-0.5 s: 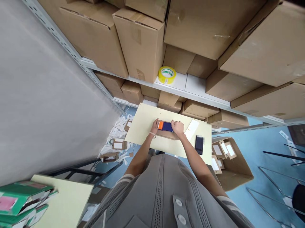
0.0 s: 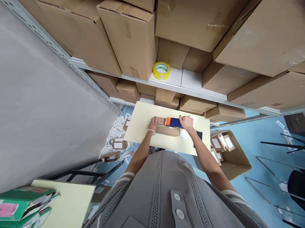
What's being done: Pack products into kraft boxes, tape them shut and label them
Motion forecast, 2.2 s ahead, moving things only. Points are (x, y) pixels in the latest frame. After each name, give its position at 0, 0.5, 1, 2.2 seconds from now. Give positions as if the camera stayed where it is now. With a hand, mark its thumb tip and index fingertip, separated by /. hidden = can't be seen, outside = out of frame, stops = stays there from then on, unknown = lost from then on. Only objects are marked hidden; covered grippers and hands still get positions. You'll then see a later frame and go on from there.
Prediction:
orange and blue tape dispenser: (173, 122) (192, 128) (186, 126) (201, 86)
right hand: (180, 116)/(181, 123) (200, 124)/(201, 129) (190, 120)/(191, 124) (210, 87)/(208, 95)

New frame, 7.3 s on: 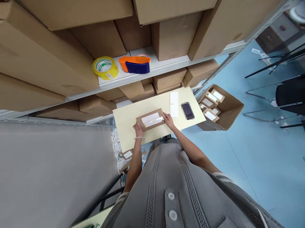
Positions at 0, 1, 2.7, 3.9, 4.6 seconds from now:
white shipping label: (174, 109) (174, 107) hidden (122, 113) (128, 120)
left hand: (138, 122)/(140, 121) (175, 110)/(168, 109) unknown
right hand: (163, 114)/(162, 112) (181, 106)/(178, 102) (173, 105)/(170, 100) (133, 114)/(137, 115) (126, 120)/(128, 121)

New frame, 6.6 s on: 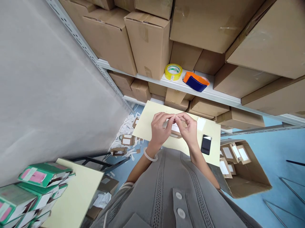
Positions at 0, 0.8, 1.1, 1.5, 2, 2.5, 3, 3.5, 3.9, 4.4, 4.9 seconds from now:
white shipping label: (173, 118) (160, 116) (147, 112) (125, 116) (92, 139) (79, 156) (79, 154) (85, 148) (104, 131) (131, 121) (162, 121)
label backing paper: hidden (166, 115) (161, 112) (143, 109) (111, 123) (103, 130) (103, 130) hidden hidden hidden hidden
left hand: (174, 118)/(176, 117) (152, 110)/(154, 112) (138, 112)/(141, 114) (115, 122)/(118, 124) (80, 153)/(85, 153) (58, 173)/(65, 172) (62, 169)/(69, 168) (71, 160)/(77, 160) (100, 138)/(103, 136) (137, 128)/(137, 123) (154, 124)/(152, 124)
right hand: (175, 117)/(174, 120) (172, 119)/(171, 122) (169, 118)/(169, 120) (155, 110)/(155, 112) (124, 117)/(125, 118) (113, 117)/(114, 119) (101, 121)/(102, 121) (102, 132)/(103, 131) (109, 132)/(107, 132) (137, 121)/(140, 121) (169, 123)/(170, 125)

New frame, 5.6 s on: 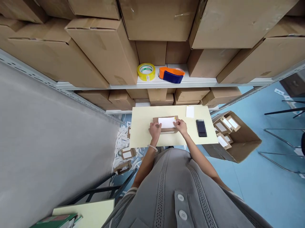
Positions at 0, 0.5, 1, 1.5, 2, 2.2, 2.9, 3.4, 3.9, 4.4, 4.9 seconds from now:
small kraft box: (166, 125) (166, 125) (166, 125) (166, 125) (166, 125) (166, 125) (165, 125) (174, 127) (202, 132) (234, 146) (224, 141)
white shipping label: (167, 122) (167, 124) (167, 124) (166, 123) (167, 124) (167, 124) (167, 127) (174, 128) (197, 131) (231, 145) (224, 141)
left hand: (160, 124)/(159, 125) (160, 125)/(160, 126) (160, 126)/(160, 126) (158, 125)/(155, 124) (160, 127)/(159, 121) (160, 128)/(159, 121) (160, 127)/(158, 120) (169, 129)/(167, 120) (213, 135)/(211, 124) (265, 152)/(256, 138) (241, 135)/(234, 123)
right hand: (174, 123)/(176, 125) (174, 123)/(175, 126) (173, 124)/(174, 125) (177, 123)/(178, 122) (173, 126)/(173, 119) (173, 127)/(173, 120) (174, 127)/(173, 119) (186, 127)/(187, 118) (234, 137)/(235, 129) (286, 150)/(287, 146) outside

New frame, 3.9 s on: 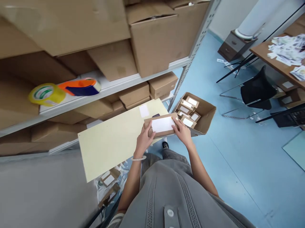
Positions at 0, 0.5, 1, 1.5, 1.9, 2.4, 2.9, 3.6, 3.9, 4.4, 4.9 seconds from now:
small kraft box: (162, 125) (195, 123) (189, 122) (189, 122) hidden hidden hidden hidden hidden hidden hidden
white shipping label: (163, 125) (195, 123) (189, 122) (189, 122) hidden hidden hidden hidden hidden hidden hidden
left hand: (155, 132)/(151, 122) (204, 126)/(196, 115) (183, 118)/(175, 109) (118, 160)/(95, 167) unknown
right hand: (173, 126)/(173, 117) (217, 116)/(217, 112) (238, 110)/(239, 107) (180, 101)/(178, 90) (120, 176)/(118, 156) outside unknown

